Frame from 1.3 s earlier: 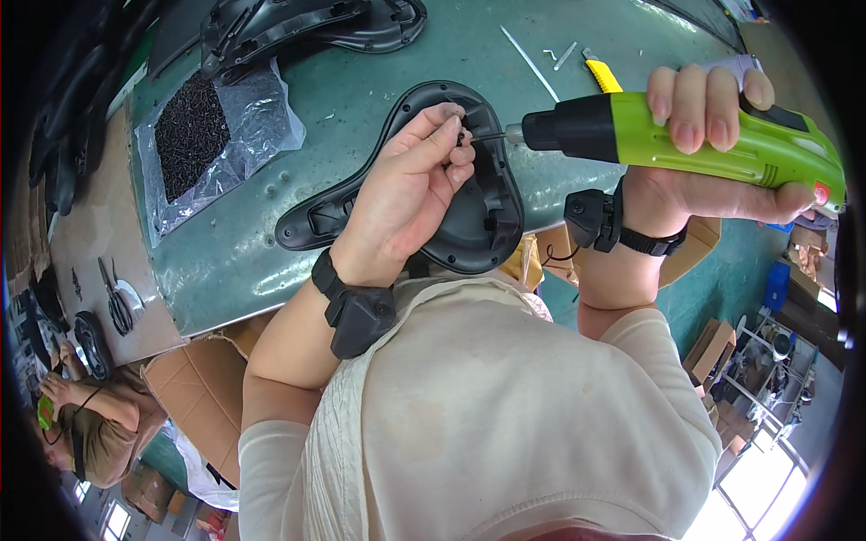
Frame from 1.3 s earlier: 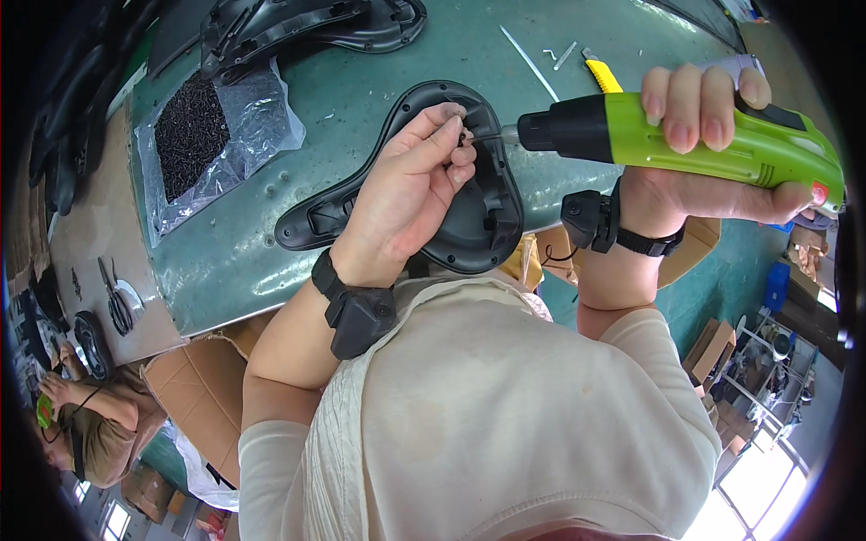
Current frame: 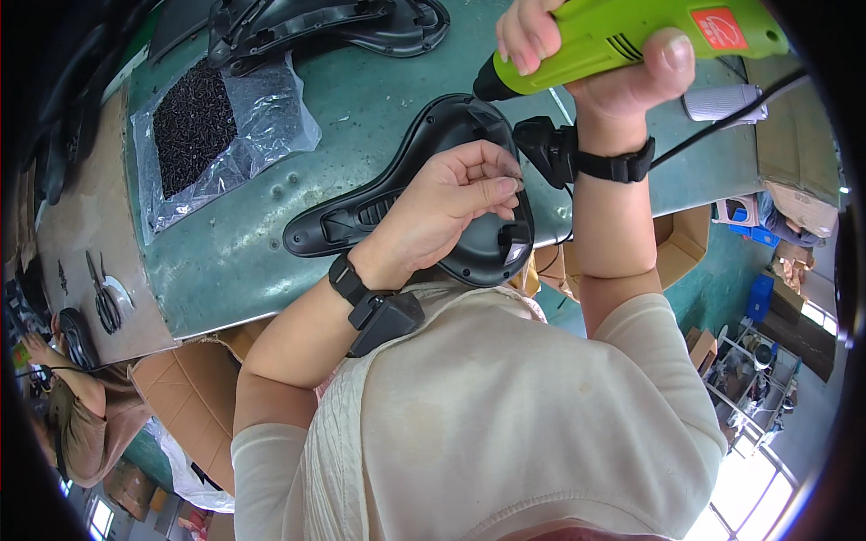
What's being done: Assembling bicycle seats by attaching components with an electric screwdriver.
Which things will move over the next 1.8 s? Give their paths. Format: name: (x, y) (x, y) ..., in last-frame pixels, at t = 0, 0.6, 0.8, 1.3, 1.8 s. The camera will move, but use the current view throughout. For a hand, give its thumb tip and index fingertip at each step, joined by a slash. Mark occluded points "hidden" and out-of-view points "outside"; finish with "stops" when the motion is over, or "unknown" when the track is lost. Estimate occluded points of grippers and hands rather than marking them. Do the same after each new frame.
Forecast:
green electric screwdriver: (622, 34) (680, 116) (677, 140) (667, 167) (678, 145)
left hand: (512, 177)/(514, 171) (458, 132)/(475, 136) (447, 133)/(464, 133) (449, 144)/(466, 140) (451, 155)/(463, 167)
right hand: (728, 90)/outside (816, 218)/(776, 86) (805, 220)/(750, 106) (784, 262)/(740, 143) (795, 273)/(754, 107)

